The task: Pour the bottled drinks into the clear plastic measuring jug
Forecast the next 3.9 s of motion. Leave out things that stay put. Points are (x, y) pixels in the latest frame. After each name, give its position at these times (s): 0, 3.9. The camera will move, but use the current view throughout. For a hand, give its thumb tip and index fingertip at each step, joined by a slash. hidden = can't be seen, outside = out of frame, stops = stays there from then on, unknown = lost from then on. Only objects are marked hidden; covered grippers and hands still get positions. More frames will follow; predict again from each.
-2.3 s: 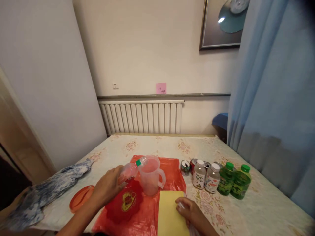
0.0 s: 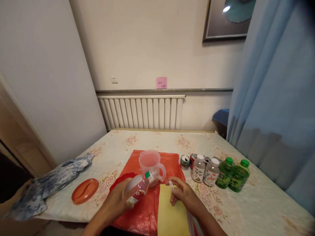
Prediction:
clear bottle with red and white label: (137, 187) (136, 143)
white bottle cap: (171, 186) (134, 136)
left hand: (130, 201)/(135, 181) (163, 214)/(164, 210)
right hand: (171, 189)/(168, 182) (198, 160)/(195, 157)

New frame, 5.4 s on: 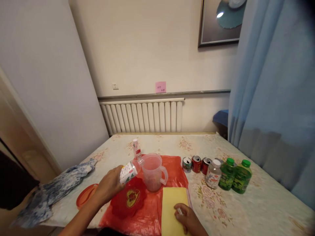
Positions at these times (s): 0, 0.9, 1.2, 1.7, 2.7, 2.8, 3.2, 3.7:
clear bottle with white leaf-print label: (127, 173) (132, 160) (136, 157) (139, 156) (132, 183) (138, 195) (148, 212) (150, 216)
white bottle cap: (180, 211) (182, 210) (182, 210) (182, 210) (176, 201) (173, 194) (165, 194) (165, 197)
left hand: (122, 182)/(125, 173) (122, 160)/(129, 156) (128, 155)/(134, 152) (134, 151)/(139, 151) (127, 196)/(132, 184) (130, 211)/(137, 192) (142, 233)/(149, 210) (146, 235)/(150, 210)
right hand: (175, 213)/(174, 209) (178, 210)/(176, 208) (178, 209)/(177, 207) (179, 209)/(178, 207) (174, 202)/(172, 195) (171, 197)/(168, 190) (166, 201)/(157, 190) (164, 201)/(158, 198)

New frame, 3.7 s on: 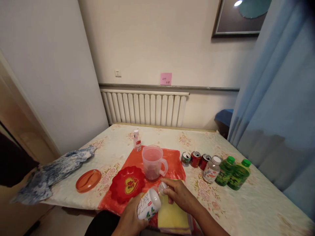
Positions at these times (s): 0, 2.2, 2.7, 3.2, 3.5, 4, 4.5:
clear bottle with white leaf-print label: (149, 204) (133, 146) stops
clear bottle with white, blue and red label: (212, 170) (212, 170) (210, 170) (201, 174) (181, 186) (150, 178) (130, 153)
white bottle cap: (163, 187) (131, 138) stops
white bottle cap: (217, 159) (217, 159) (212, 160) (207, 162) (193, 169) (182, 171) (177, 196)
left hand: (144, 220)/(149, 198) (127, 156)/(121, 154) unknown

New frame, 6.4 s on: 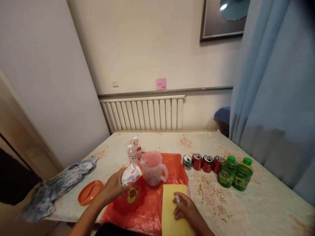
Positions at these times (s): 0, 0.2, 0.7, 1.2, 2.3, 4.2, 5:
clear bottle with white, blue and red label: (132, 174) hidden (125, 205) (100, 180) (116, 153) (125, 163) (125, 163)
green tea bottle: (227, 172) (227, 172) (227, 172) (227, 172) (227, 172) (212, 179) (161, 202)
white bottle cap: (177, 199) (171, 190) (160, 191) (144, 178) (124, 154) stops
green bottle cap: (231, 159) (231, 159) (231, 159) (231, 159) (231, 159) (218, 163) (182, 172)
left hand: (129, 184)/(132, 173) (132, 209)/(138, 187) (144, 228)/(147, 199) (137, 210)/(137, 187) (130, 168)/(126, 162) unknown
right hand: (176, 200)/(175, 194) (170, 195)/(168, 187) (163, 199)/(157, 189) (160, 190)/(158, 174) unknown

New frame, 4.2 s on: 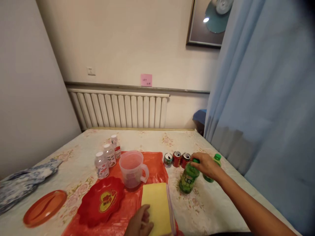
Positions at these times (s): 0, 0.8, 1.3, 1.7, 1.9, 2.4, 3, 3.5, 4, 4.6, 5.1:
green tea bottle: (190, 176) (140, 207) (100, 171) (104, 163) (105, 161) (109, 154) (112, 153) (110, 161) (120, 197) (130, 208) (131, 208)
green bottle cap: (196, 161) (163, 174) (161, 198) (162, 206) (163, 209) (162, 216) (162, 220) (158, 211) (149, 179) (146, 185) (143, 185)
right hand: (192, 163)/(190, 163) (160, 176)/(156, 178) (157, 202)/(154, 202) (159, 211)/(156, 210) (159, 214)/(156, 213) (159, 223)/(156, 220) (161, 229)/(156, 225) (157, 217)/(154, 210) (149, 185)/(146, 177) (147, 189)/(142, 186) (145, 186)/(143, 190)

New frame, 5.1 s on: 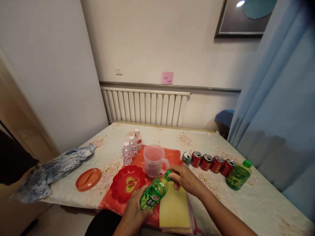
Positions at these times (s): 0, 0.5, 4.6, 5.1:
green tea bottle: (153, 193) (155, 190) (149, 137) (149, 137)
green tea bottle: (238, 176) (238, 176) (231, 173) (187, 180)
green bottle cap: (169, 174) (165, 168) (148, 129) (148, 129)
left hand: (147, 212)/(150, 186) (155, 210)/(154, 182) unknown
right hand: (170, 175)/(168, 179) (158, 191)/(159, 179) (237, 161)/(236, 161) (194, 164)/(193, 164)

